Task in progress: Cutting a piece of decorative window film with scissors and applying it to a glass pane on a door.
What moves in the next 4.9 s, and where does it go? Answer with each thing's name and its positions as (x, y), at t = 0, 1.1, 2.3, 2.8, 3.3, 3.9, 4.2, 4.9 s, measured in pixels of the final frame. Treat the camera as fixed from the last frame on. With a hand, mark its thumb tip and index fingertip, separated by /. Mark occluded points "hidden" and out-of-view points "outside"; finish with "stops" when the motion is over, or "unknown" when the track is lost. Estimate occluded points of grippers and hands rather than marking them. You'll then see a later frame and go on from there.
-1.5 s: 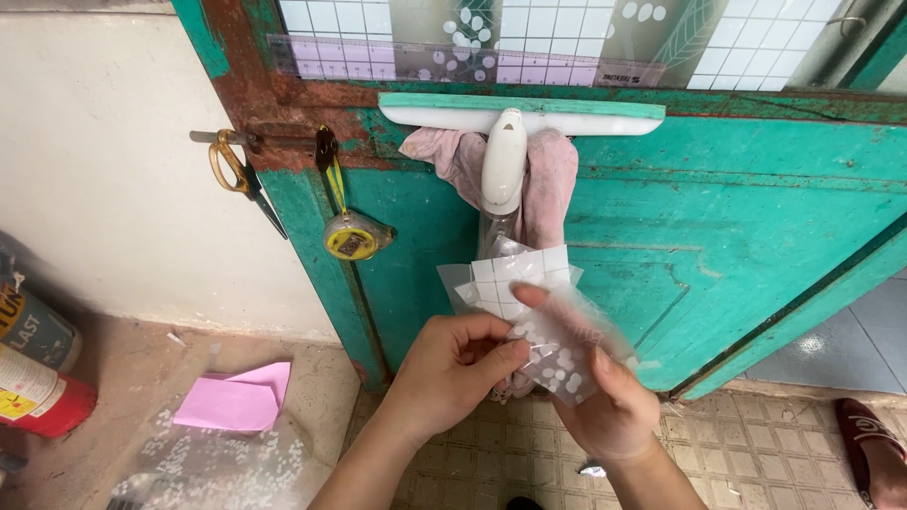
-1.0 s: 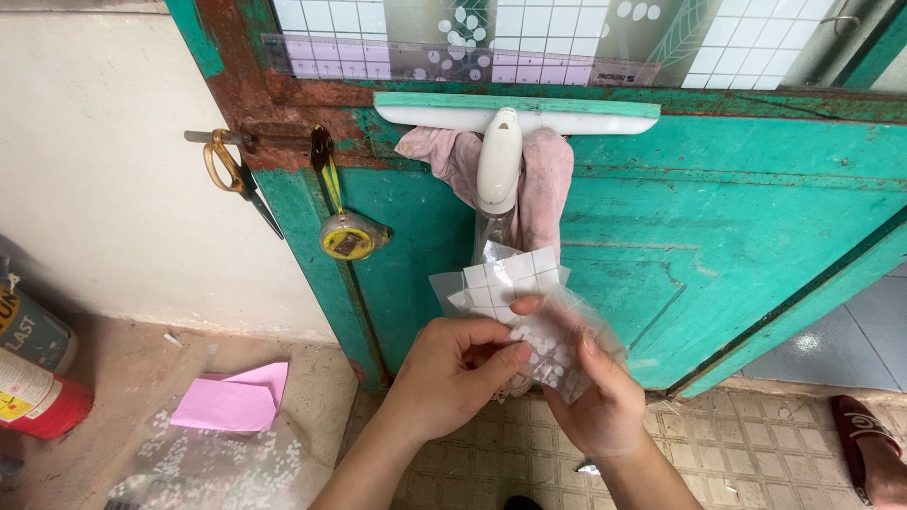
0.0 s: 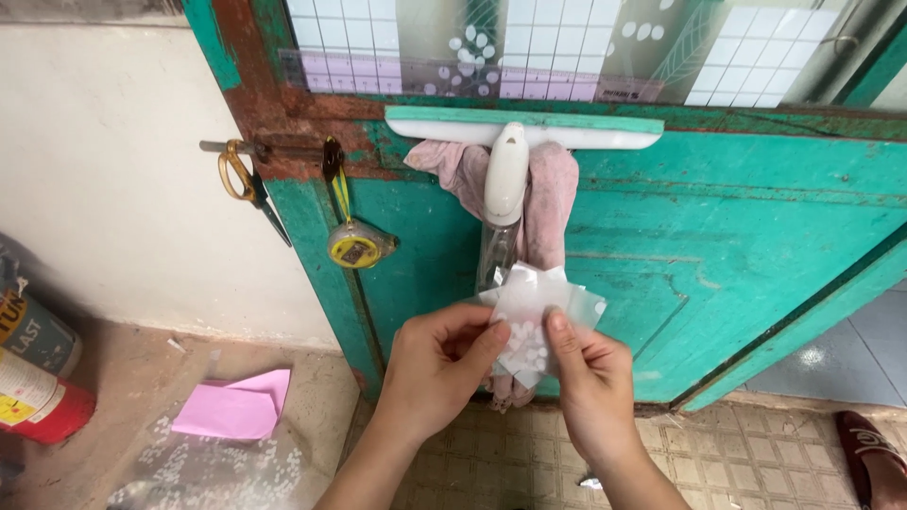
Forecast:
stack of frosted patterned window film pieces: (536, 322) (532, 323) (532, 331) (538, 329) (537, 333) (531, 327) (528, 333) (507, 344)
left hand: (507, 328)/(513, 322) (501, 323)/(505, 322) (466, 302)/(473, 299) (496, 327)/(498, 324) (497, 328)/(500, 324) (496, 325)/(497, 327) (495, 327)/(495, 334) (296, 198)/(272, 184)
right hand: (550, 317)/(520, 342) (542, 316)/(519, 340) (530, 327)/(517, 331) (532, 327)/(519, 326) (526, 331)/(517, 328) (561, 310)/(556, 357) (566, 311)/(559, 357) (510, 337)/(492, 350)

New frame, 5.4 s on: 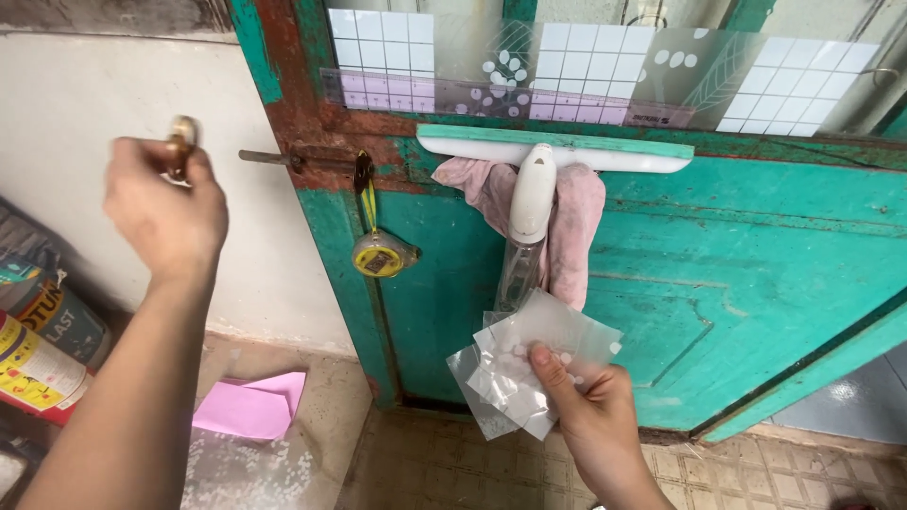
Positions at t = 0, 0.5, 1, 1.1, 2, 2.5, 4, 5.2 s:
stack of frosted patterned window film pieces: (530, 363) (533, 360) (553, 348) (557, 351) (591, 336) (596, 337) (521, 390) (588, 349)
scissors with amber and black handles: (180, 153) (357, 294) (448, 319) (460, 333) (475, 344) (508, 360) (434, 350) (506, 388)
left hand: (192, 157)/(176, 158) (334, 276)/(316, 278) (408, 351)/(419, 349) (426, 361)/(429, 350) (476, 364)/(495, 325) (500, 405)/(514, 334) (492, 374)/(452, 347) (524, 453)/(515, 394)
right hand: (536, 354)/(516, 369) (548, 350)/(532, 385) (568, 341)/(545, 363) (568, 341)/(545, 354) (600, 333)/(582, 341) (605, 334)/(587, 341) (535, 376)/(553, 431) (604, 347)/(579, 350)

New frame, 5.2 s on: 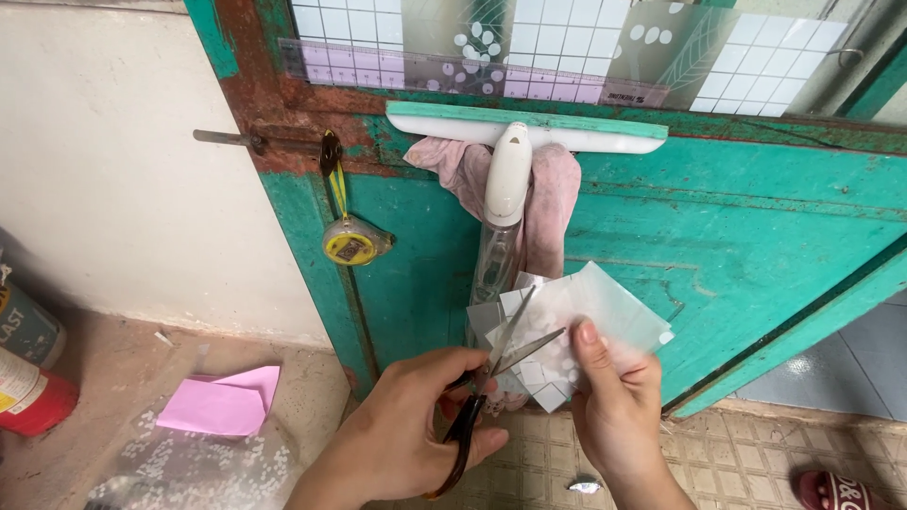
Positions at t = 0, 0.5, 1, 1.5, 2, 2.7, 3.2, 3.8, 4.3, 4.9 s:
stack of frosted patterned window film pieces: (567, 331) (574, 331) (511, 373) (517, 360) (507, 380) (505, 361) (497, 386) (530, 356) (564, 342) (575, 339)
scissors with amber and black handles: (485, 374) (455, 371) (427, 353) (421, 345) (408, 345) (388, 335) (406, 339) (446, 364) (475, 379) (489, 388)
left hand: (504, 438)/(495, 380) (494, 411)/(481, 361) (484, 370)/(452, 345) (479, 367)/(447, 351) (463, 363)/(429, 336) (446, 355)/(413, 337) (462, 363)/(429, 342) (496, 385)/(466, 368) (508, 432)/(487, 393) (504, 441)/(490, 411)
right hand: (583, 329)/(558, 334) (586, 330)/(568, 323) (506, 375)/(503, 408) (573, 348)/(571, 398) (528, 361)/(529, 403) (569, 342)/(524, 349) (515, 367)/(499, 396) (559, 345)/(542, 368) (572, 333)/(566, 316) (587, 326)/(578, 306)

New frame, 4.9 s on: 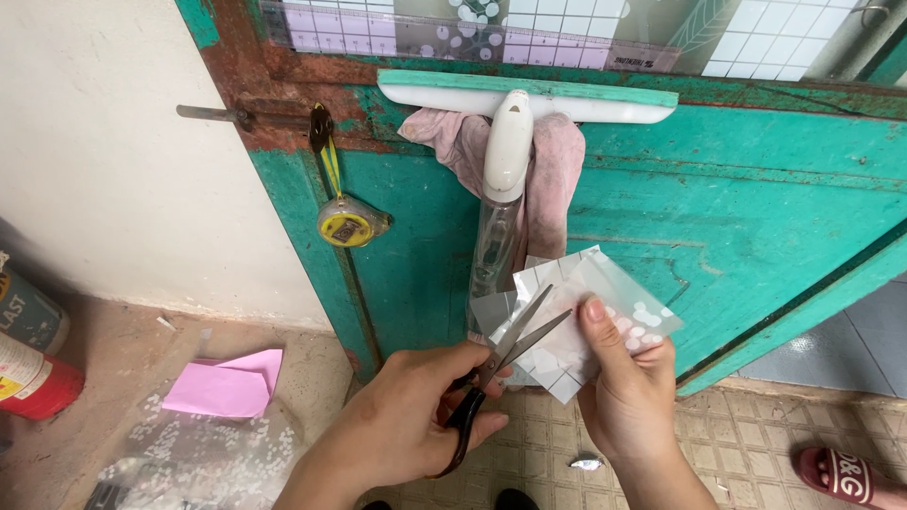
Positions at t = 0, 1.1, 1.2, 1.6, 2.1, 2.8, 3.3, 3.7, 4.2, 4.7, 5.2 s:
stack of frosted patterned window film pieces: (577, 320) (577, 319) (575, 319) (570, 320) (561, 323) (551, 331) (538, 331) (543, 330) (495, 390) (514, 349) (510, 358)
scissors with amber and black handles: (488, 371) (485, 371) (482, 370) (486, 368) (484, 365) (483, 365) (476, 362) (457, 350) (432, 335) (427, 332) (411, 326)
left hand: (504, 425)/(489, 395) (502, 421)/(497, 388) (503, 423)/(494, 389) (506, 422)/(503, 388) (513, 421)/(500, 391) (514, 416)/(470, 400) (511, 411)/(473, 394) (501, 393)/(488, 343) (473, 360)/(456, 338) (476, 369)/(455, 340) (470, 355)/(439, 334)
right hand: (590, 307)/(580, 286) (588, 308)/(582, 290) (585, 310)/(578, 293) (581, 312)/(571, 298) (563, 316)/(553, 323) (543, 328)/(533, 333) (527, 336)/(515, 342) (543, 325)/(543, 347) (475, 385)/(524, 409) (518, 348)/(505, 339) (527, 345)/(520, 331)

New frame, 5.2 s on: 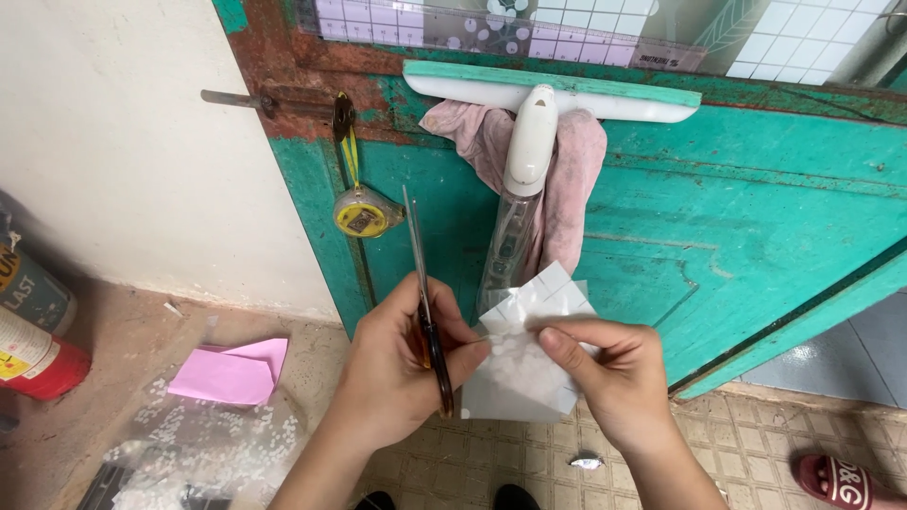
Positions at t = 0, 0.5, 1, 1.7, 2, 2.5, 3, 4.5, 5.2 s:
stack of frosted patterned window film pieces: (524, 350) (520, 345) (535, 337) (532, 338) (522, 341) (551, 323) (576, 324) stops
scissors with amber and black handles: (428, 315) (397, 297) (438, 320) (446, 327) (419, 307) (469, 337) (482, 368) stops
left hand: (485, 345)/(456, 323) (476, 321)/(433, 310) (498, 347)/(468, 320) (503, 346)/(472, 326) (489, 332)/(452, 316) (531, 361)/(495, 342) (506, 430)/(502, 382) (505, 435)/(477, 403) (509, 429)/(475, 399)
right hand: (540, 339)/(534, 324) (533, 358)/(510, 348) (541, 335)/(536, 313) (553, 331)/(531, 345) (550, 330)/(518, 356) (552, 331)/(533, 320) (585, 321)/(576, 310) stops

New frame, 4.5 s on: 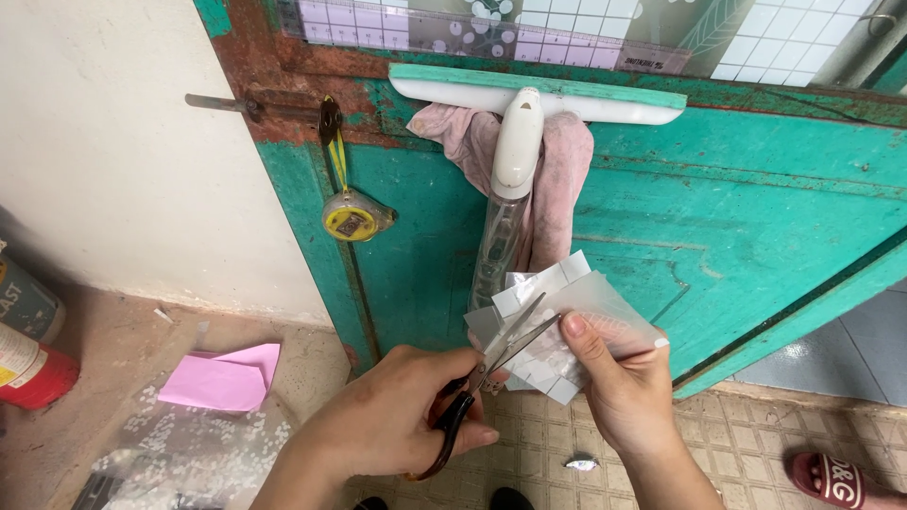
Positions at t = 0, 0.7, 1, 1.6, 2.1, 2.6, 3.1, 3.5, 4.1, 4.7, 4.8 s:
stack of frosted patterned window film pieces: (564, 326) (564, 325) (565, 326) (559, 327) (549, 330) (545, 330) (543, 333) (538, 337) (539, 340) stops
right hand: (571, 323)/(561, 316) (572, 322)/(560, 317) (572, 322)/(559, 320) (563, 324)/(552, 323) (556, 328)/(545, 334) (545, 333)/(537, 342) (543, 332)/(533, 346) (529, 340)/(522, 360) (531, 341)/(521, 356) (523, 349)/(513, 364) (523, 348)/(512, 356)

